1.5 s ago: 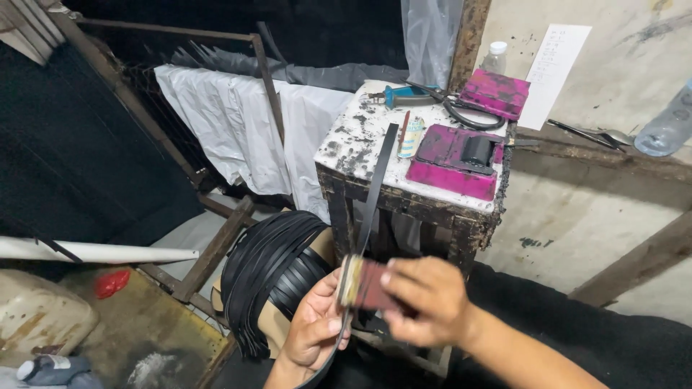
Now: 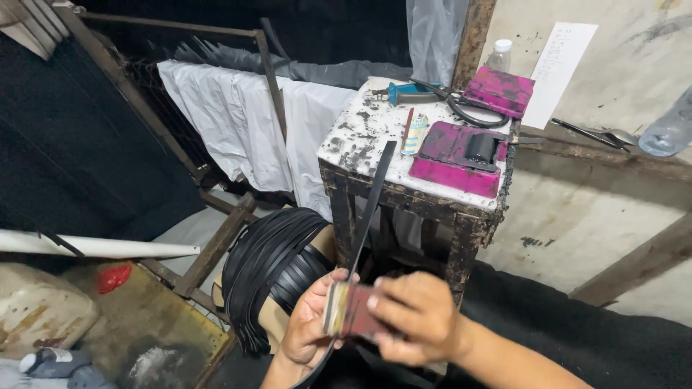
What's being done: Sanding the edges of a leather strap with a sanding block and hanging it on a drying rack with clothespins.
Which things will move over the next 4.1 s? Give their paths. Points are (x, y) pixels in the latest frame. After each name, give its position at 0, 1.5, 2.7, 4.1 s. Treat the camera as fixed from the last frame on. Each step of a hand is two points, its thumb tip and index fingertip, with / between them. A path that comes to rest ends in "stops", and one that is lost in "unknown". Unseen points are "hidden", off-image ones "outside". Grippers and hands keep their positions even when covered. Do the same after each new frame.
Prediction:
black leather strap: (360, 244) (362, 249) (352, 274) (352, 274)
reddish-brown sanding block: (357, 310) (365, 292) (355, 320) (354, 316)
right hand: (378, 328)/(375, 298) (386, 317)/(384, 286) (382, 334)/(375, 304) (382, 328)/(377, 300)

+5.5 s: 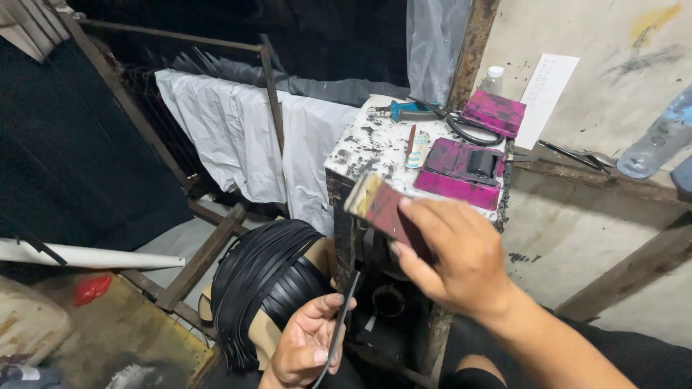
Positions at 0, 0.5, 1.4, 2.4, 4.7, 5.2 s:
black leather strap: (339, 322) (331, 313) (416, 326) (438, 289) hidden hidden
reddish-brown sanding block: (386, 211) (376, 141) (395, 145) (395, 145) (395, 145) (391, 133)
left hand: (327, 354)/(342, 301) (322, 330)/(336, 280) (439, 388)/(460, 368) (434, 301)/(436, 297) (353, 191)/(344, 156) (382, 143)/(382, 112)
right hand: (397, 240)/(406, 204) (388, 150)/(389, 139) (456, 292)/(458, 290) (444, 287)/(446, 279) unknown

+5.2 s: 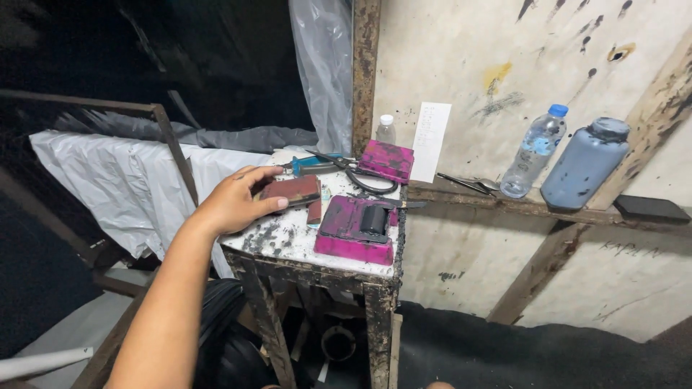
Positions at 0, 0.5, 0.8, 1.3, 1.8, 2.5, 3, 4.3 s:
black leather strap: hidden hidden (391, 378) (308, 258) (291, 184) (315, 163) (311, 170) (318, 211)
left hand: (283, 204)/(282, 170) (373, 362)/(379, 331) outside (242, 263)/(249, 251) (246, 188)/(248, 180) (273, 181)/(274, 173) (268, 184)/(271, 175) (290, 216)/(302, 203)

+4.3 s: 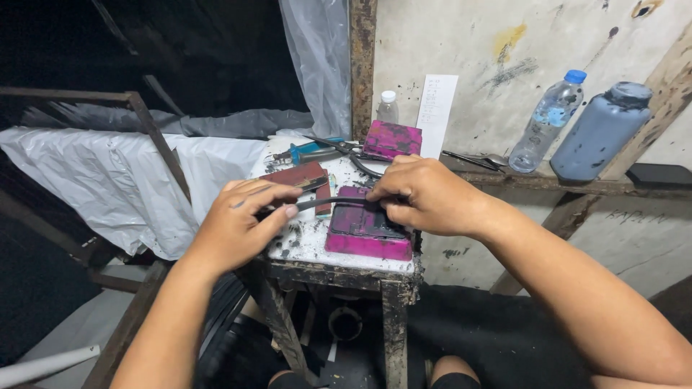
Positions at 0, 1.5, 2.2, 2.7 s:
black leather strap: (322, 202) (386, 203) (400, 205) (414, 206)
left hand: (292, 209)/(303, 194) (364, 206)/(365, 202) (366, 210)/(373, 200) (363, 211)/(371, 201)
right hand: (384, 205)/(373, 202) (438, 205)/(435, 205) (505, 214)/(495, 210) (559, 228)/(550, 218)

